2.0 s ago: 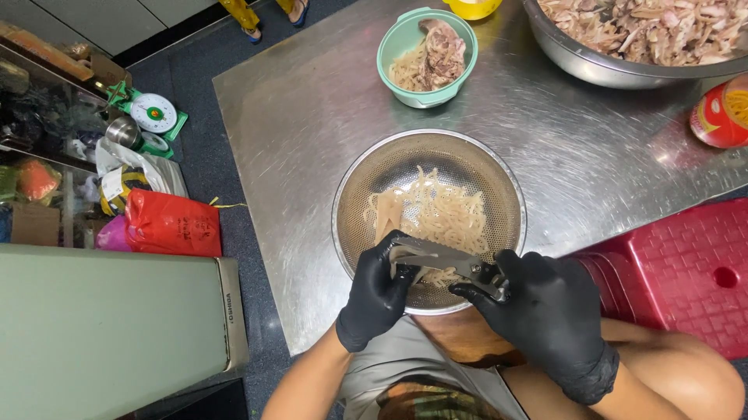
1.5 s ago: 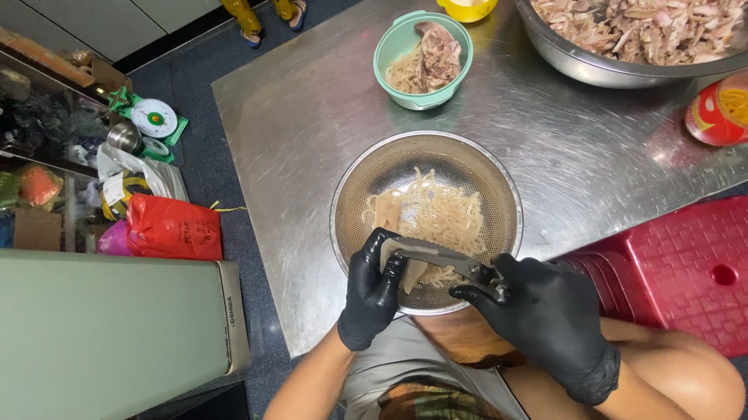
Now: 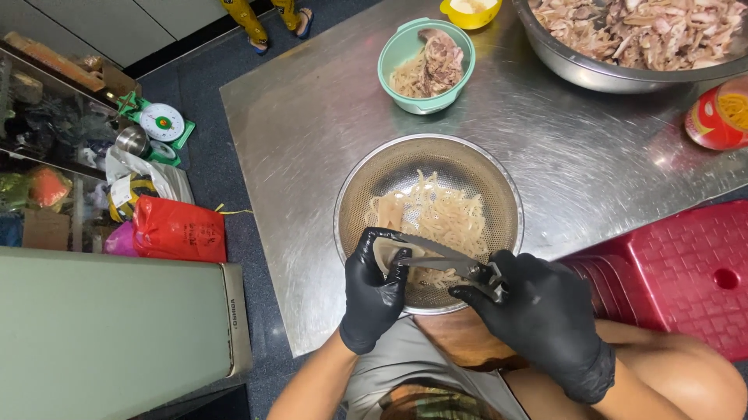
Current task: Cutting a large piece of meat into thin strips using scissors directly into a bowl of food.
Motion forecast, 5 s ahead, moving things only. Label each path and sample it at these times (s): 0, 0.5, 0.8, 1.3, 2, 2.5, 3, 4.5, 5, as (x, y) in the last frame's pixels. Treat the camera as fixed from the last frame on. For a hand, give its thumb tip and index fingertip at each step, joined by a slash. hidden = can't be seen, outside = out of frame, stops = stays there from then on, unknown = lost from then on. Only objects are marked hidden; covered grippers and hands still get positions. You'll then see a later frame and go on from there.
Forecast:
metal kitchen scissors: (465, 266) (465, 264) (462, 264) (462, 267) (463, 268) (463, 267) (466, 264) (540, 323) (465, 239)
pale piece of pork skin: (392, 253) (389, 255) (387, 254) (392, 256) (404, 259) (406, 262) (396, 259) (325, 297) (390, 215)
left hand: (404, 248)/(408, 246) (405, 250)/(413, 246) (403, 250)/(411, 245) (406, 255)/(421, 249) (415, 260)/(432, 263) (411, 260)/(434, 253) (407, 256)/(411, 276) (342, 296)/(342, 299) (404, 210)/(404, 206)
right hand: (459, 282)/(494, 279) (461, 282)/(495, 279) (464, 288)/(500, 286) (462, 290)/(502, 287) (463, 288)/(495, 284) (463, 289)/(500, 285) (465, 285)/(500, 283) (530, 352)/(524, 343) (455, 255)/(474, 243)

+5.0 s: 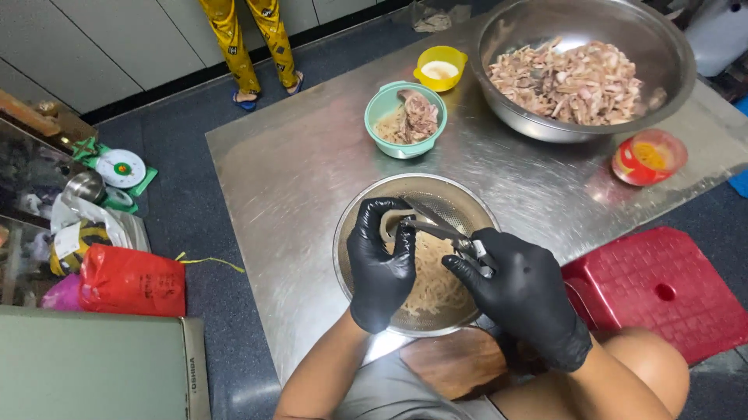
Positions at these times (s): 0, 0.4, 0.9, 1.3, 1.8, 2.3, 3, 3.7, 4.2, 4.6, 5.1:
metal kitchen scissors: (460, 241) (461, 223) (467, 233) (467, 231) (471, 233) (475, 236) stops
pale piece of pork skin: (393, 220) (393, 211) (394, 215) (399, 217) (401, 210) (411, 213) (421, 210) (432, 218) (401, 207) (408, 217) (406, 209)
left hand: (405, 215)/(406, 211) (405, 205)/(406, 198) (410, 214)/(415, 202) (415, 208)/(412, 206) (412, 206)/(419, 209) (427, 214)/(433, 222) (426, 210)/(449, 216) (439, 221)/(449, 235) (415, 203)/(418, 201) (425, 213)/(430, 211) (418, 207)/(434, 209)
right hand: (452, 257)/(469, 245) (451, 246)/(481, 237) (454, 251)/(483, 246) (455, 251)/(489, 244) (459, 253)/(494, 250) (463, 254)/(499, 255) (467, 256)/(499, 251) (470, 261)/(508, 259) (469, 255)/(503, 251) stops

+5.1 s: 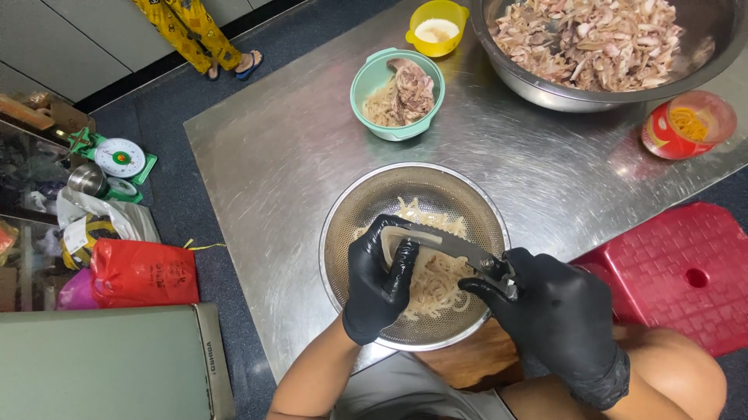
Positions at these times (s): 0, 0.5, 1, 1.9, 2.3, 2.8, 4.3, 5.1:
pale piece of pork skin: (396, 239) (414, 244) (426, 253) (390, 237) (399, 240) (400, 237) (411, 242) (418, 244)
left hand: (410, 237)/(427, 237) (418, 247)/(449, 248) (429, 263)/(459, 258) (408, 232)/(415, 228) (419, 241)/(425, 239) (419, 238)/(430, 234) (414, 239)/(428, 245) (419, 243)/(435, 241)

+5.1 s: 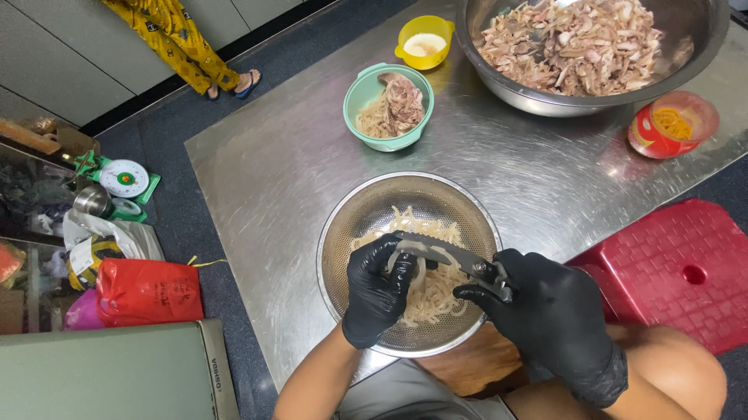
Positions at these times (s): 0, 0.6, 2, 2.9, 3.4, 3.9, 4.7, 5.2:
metal kitchen scissors: (472, 265) (474, 265) (457, 223) (423, 257) (440, 271) (438, 274) (442, 282) (444, 277)
flat tan piece of pork skin: hidden hidden (424, 256) (381, 250) (385, 254) (374, 258) (373, 262) (379, 260)
left hand: (410, 251)/(426, 249) (423, 250)/(440, 243) (423, 287)/(428, 205) (381, 249)/(378, 239) (389, 250)/(392, 244) (384, 255)/(396, 250) (378, 255)/(386, 262) (390, 261)/(399, 255)
right hand: (460, 289)/(500, 284) (463, 291)/(498, 286) (426, 242)/(452, 261) (428, 282)/(426, 299) (433, 289)/(464, 305) (431, 294)/(462, 307) (441, 299)/(474, 318) (441, 300)/(471, 309)

